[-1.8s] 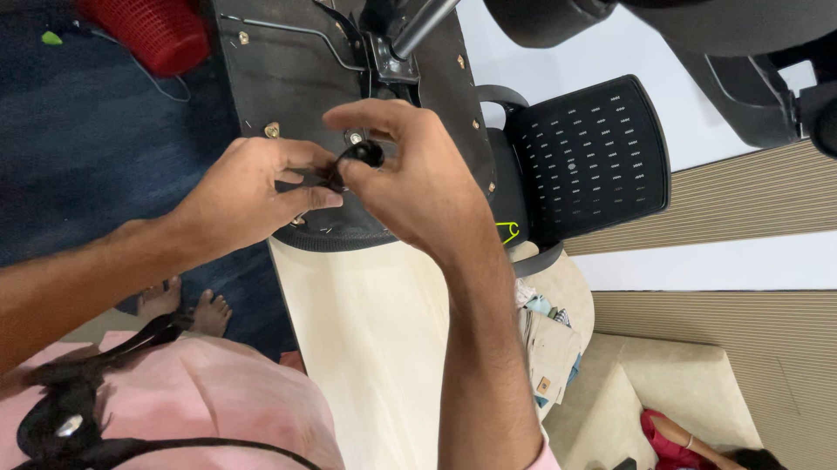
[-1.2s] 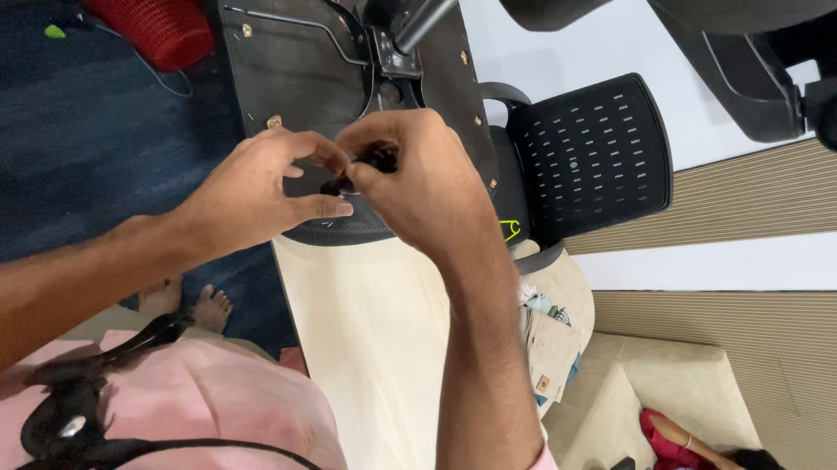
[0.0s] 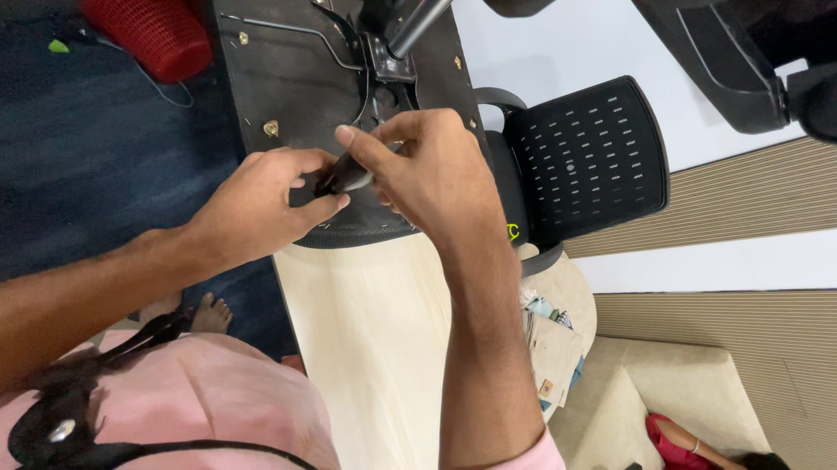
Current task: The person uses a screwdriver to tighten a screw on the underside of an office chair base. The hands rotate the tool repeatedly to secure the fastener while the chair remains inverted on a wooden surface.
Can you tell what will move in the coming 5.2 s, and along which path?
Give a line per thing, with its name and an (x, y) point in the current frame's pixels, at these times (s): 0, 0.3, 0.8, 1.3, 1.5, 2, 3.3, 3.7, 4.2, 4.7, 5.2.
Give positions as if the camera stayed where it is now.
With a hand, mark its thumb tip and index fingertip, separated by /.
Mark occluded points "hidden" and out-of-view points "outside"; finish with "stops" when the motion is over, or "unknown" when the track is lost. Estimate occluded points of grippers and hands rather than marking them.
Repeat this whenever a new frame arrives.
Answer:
black-handled screwdriver: (345, 175) (348, 181) (347, 183) (346, 180) (351, 181) (345, 177) (359, 191) (348, 184) (349, 199) (347, 183) (331, 168)
left hand: (345, 201)/(345, 179) (346, 205)/(349, 179) (347, 208)/(350, 181) (350, 208)/(355, 174) (348, 209)/(350, 181) (353, 204)/(358, 179) (353, 219)/(360, 190) (350, 215)/(352, 193) (348, 223)/(354, 200) (347, 212)/(348, 196) (351, 197)/(324, 184)
right hand: (371, 162)/(393, 171) (367, 165)/(385, 172) (336, 150)/(364, 115) (315, 161)/(317, 122) (363, 153)/(392, 142) (332, 171)/(334, 125) (387, 160)/(399, 167) (375, 151)/(387, 172) (396, 197)/(355, 157) (362, 178)/(377, 174) (342, 178)/(379, 193)

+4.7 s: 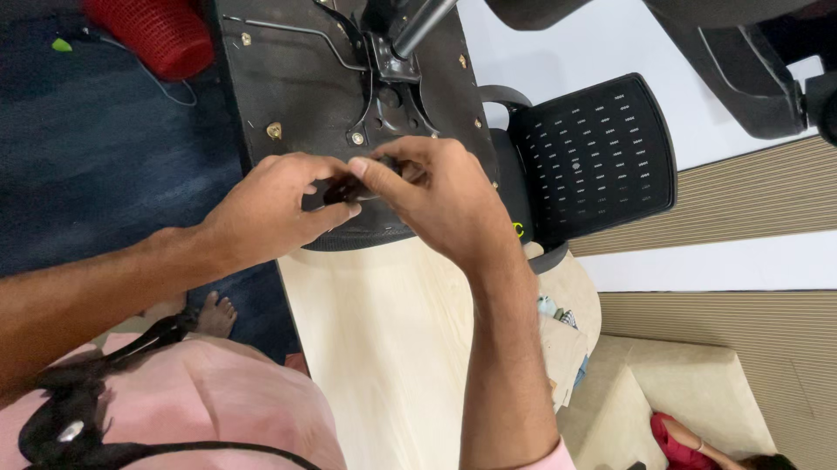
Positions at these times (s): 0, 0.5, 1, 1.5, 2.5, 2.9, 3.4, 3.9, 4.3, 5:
black-handled screwdriver: (353, 184) (337, 169) (345, 178) (354, 191) (346, 191) (345, 188) (341, 183) (340, 194) (346, 191) (353, 191)
left hand: (353, 213)/(354, 196) (357, 197)/(330, 185) (343, 204)/(354, 181) (363, 222)/(352, 191) (357, 205)/(358, 185) (357, 212)/(347, 194) (349, 214)/(344, 202) (360, 211)/(354, 206) (365, 207)/(352, 200) (368, 207)/(372, 173)
right hand: (368, 179)/(383, 175) (348, 179)/(384, 193) (362, 185)/(347, 155) (361, 153)/(400, 199) (359, 169)/(384, 172) (372, 168)/(361, 143) (351, 184)/(386, 182) (337, 172)/(366, 162) (368, 198)/(378, 181) (350, 207)/(372, 176)

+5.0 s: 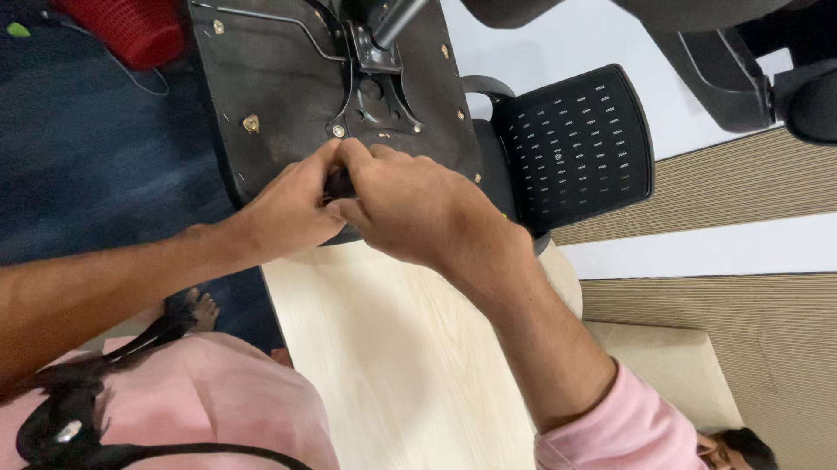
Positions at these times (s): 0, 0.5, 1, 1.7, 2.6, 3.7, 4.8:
left hand: (353, 201)/(358, 168) (357, 213)/(345, 173) (366, 217)/(368, 195) (370, 212)/(359, 177) (344, 206)/(354, 180) (338, 212)/(336, 191) (329, 204)/(343, 175)
right hand: (336, 202)/(358, 171) (323, 181)/(359, 203) (352, 197)/(366, 179) (353, 177)/(377, 194) (339, 191)/(347, 148) (304, 170)/(344, 144) (365, 188)/(333, 167)

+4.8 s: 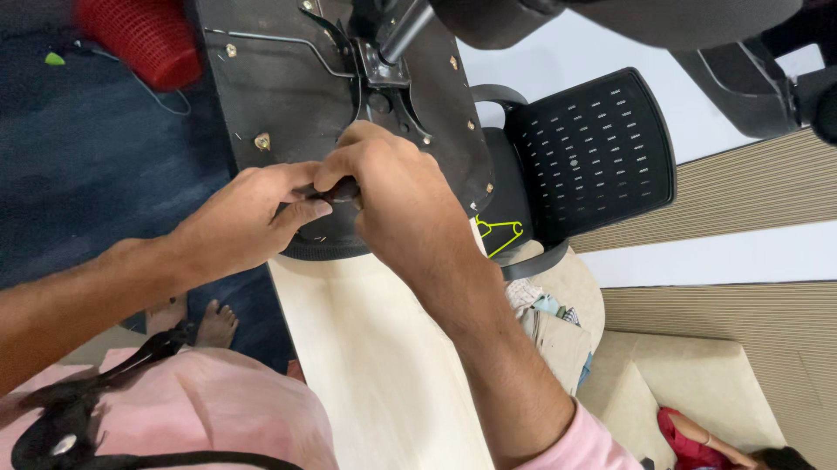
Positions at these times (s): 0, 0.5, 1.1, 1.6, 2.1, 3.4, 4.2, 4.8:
left hand: (328, 211)/(342, 182) (344, 224)/(333, 185) (340, 223)/(320, 184) (342, 218)/(325, 186) (339, 217)/(336, 194) (340, 213)/(333, 180) (318, 232)/(304, 238) (341, 219)/(330, 201)
right hand: (361, 194)/(327, 175) (330, 181)/(347, 173) (351, 195)/(327, 177) (338, 197)/(299, 174) (302, 185)/(325, 153) (351, 176)/(384, 168) (344, 174)/(362, 167) (332, 154)/(381, 195)

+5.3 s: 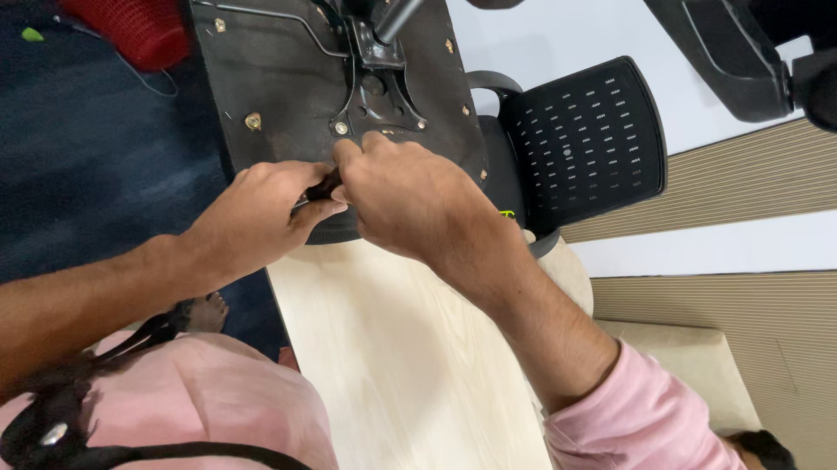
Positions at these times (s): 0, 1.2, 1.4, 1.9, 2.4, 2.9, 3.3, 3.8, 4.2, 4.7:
left hand: (340, 207)/(328, 203) (339, 216)/(328, 194) (337, 202)/(325, 188) (340, 203)/(328, 195) (339, 207)/(334, 192) (347, 213)/(327, 204) (342, 206)/(335, 189) (343, 209)/(340, 194) (339, 214)/(337, 196) (335, 212)/(310, 189)
right hand: (341, 188)/(360, 170) (324, 178)/(324, 159) (324, 155)/(358, 170) (328, 181)/(366, 174) (328, 178)/(360, 173) (339, 199)/(356, 187) (323, 176)/(342, 170) (342, 151)/(375, 181) (319, 186)/(357, 195) (330, 186)/(367, 157)

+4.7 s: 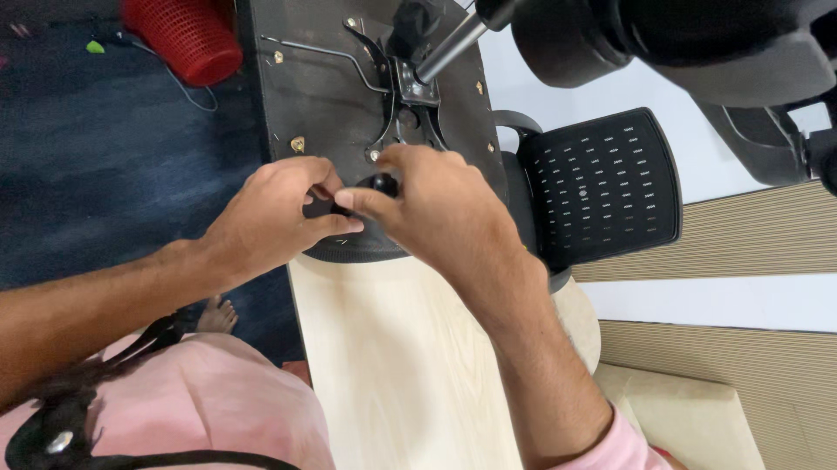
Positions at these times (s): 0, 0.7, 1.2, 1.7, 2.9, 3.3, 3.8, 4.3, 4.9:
black-handled screwdriver: (362, 193) (354, 189) (356, 192) (365, 186) (365, 198) (349, 206) (355, 210) (358, 217) (359, 208)
left hand: (354, 227)/(332, 203) (366, 222)/(363, 192) (360, 213)/(357, 183) (359, 220)/(368, 188) (369, 227)/(360, 213) (361, 224)/(348, 220) (362, 233)/(359, 208) (356, 236)/(356, 209) (362, 230)/(362, 203)
right hand: (353, 204)/(391, 177) (350, 189)/(323, 160) (378, 197)/(341, 178) (356, 186)/(363, 159) (353, 189)/(357, 136) (371, 209)/(369, 196) (362, 188)/(368, 207) (360, 229)/(390, 222) (330, 224)/(360, 191)

